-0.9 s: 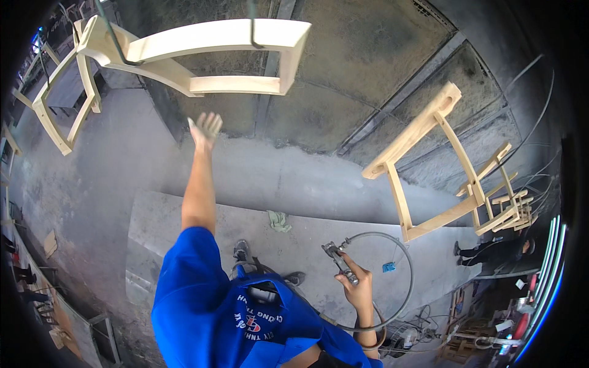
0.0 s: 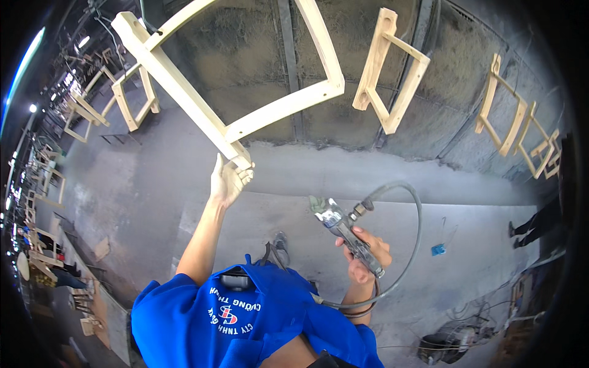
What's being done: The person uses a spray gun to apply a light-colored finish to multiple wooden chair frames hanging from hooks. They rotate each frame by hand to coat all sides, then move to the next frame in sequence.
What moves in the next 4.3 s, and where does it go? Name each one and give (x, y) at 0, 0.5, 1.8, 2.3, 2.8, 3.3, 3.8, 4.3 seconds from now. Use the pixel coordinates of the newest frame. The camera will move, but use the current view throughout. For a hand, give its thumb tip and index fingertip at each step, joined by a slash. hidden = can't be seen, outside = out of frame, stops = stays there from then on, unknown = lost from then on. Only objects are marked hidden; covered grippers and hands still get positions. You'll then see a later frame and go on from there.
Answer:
metal spray gun with hose: (346, 233) (367, 265) (311, 19) (267, 118) (281, 119) (321, 110) (297, 113) (332, 120)
wooden chair frame: (235, 74) (230, 66) (234, 60) (222, 43) (245, 33) (264, 39) (248, 59) (255, 49)
left hand: (217, 152)/(247, 154) (207, 163)/(243, 166) (196, 102)/(209, 100) (138, 52)/(156, 33) (177, 21)/(189, 11) (194, 60)/(200, 51) (199, 115)/(216, 117) (222, 110)/(243, 115)
right hand: (356, 284)/(353, 222) (366, 295)/(371, 248) (309, 15)/(322, 35) (262, 121)/(266, 122) (268, 136)/(284, 109) (300, 131)/(329, 102) (260, 153)/(308, 111) (285, 154)/(341, 122)

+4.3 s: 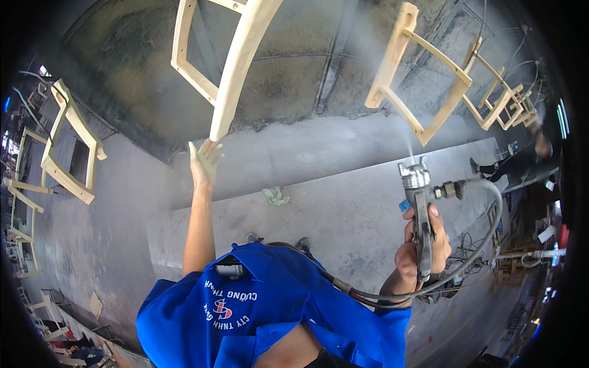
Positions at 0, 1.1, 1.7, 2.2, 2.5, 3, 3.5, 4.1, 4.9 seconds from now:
metal spray gun with hose: (420, 212) (245, 178) (361, 160) (337, 139) (311, 158) (358, 200) (312, 255) (236, 149) (470, 27)
wooden chair frame: (221, 55) (220, 57) (219, 56) (157, 64) (155, 74) (222, 67) (240, 28) (164, 42) (236, 30)
left hand: (189, 143)/(212, 138) (230, 163)/(252, 155) (175, 103)/(194, 87) (138, 109)/(152, 88) (157, 125)/(165, 104) (237, 146)/(225, 113) (190, 58)/(191, 52) (89, 66)/(116, 40) (116, 49)/(146, 24)
right hand: (389, 263)/(418, 202) (247, 215)/(240, 156) (316, 192)/(364, 141) (332, 153)/(326, 158) (297, 169)/(314, 149) (345, 205)/(357, 193) (267, 306)/(342, 224) (225, 157)/(238, 140) unknown

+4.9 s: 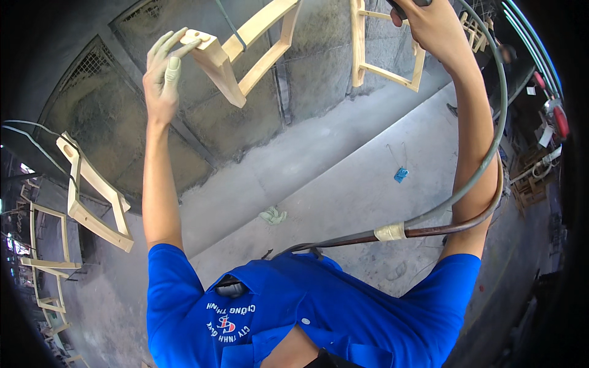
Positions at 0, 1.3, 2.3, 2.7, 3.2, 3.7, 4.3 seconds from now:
metal spray gun with hose: (405, 6) (264, 219) (247, 234) (244, 214) (246, 203) (230, 197) (295, 217)
wooden chair frame: (244, 51) (222, 62) stops
wooden chair frame: (97, 195) (109, 181) (106, 166) (117, 135) (127, 130) (124, 152) (121, 156)
left hand: (177, 57)/(196, 40) (118, 239)/(125, 228) (123, 216)/(127, 208) (137, 185)/(129, 179) (137, 187)/(154, 177) (144, 226)/(169, 216) (143, 228)/(169, 219)
right hand: outside (259, 225)/(273, 226) (226, 239)/(255, 235) (228, 226)/(251, 226) (234, 214)/(249, 204) (232, 215)/(227, 188) (298, 232)/(289, 211)

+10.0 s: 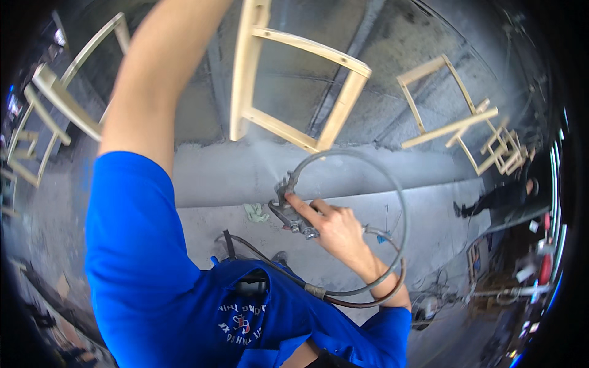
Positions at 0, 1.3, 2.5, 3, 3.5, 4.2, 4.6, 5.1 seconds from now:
metal spray gun with hose: (293, 212) (241, 244) (181, 157) (210, 169) (176, 164) (158, 171) (174, 180) (161, 174)
wooden chair frame: (85, 78) (117, 90) (87, 77) (88, 83) (78, 82) (57, 91) (82, 85) (82, 85)
metal hanging hook: hidden (121, 25) (118, 42) (84, 31) (65, 36) (75, 50) stops
right hand: (298, 227)/(292, 197) (232, 257)/(241, 232) (148, 95)/(159, 72) (146, 90)/(157, 64) (130, 96)/(139, 67) (122, 107)/(131, 82) (135, 106)/(145, 80) (125, 110)/(134, 85)

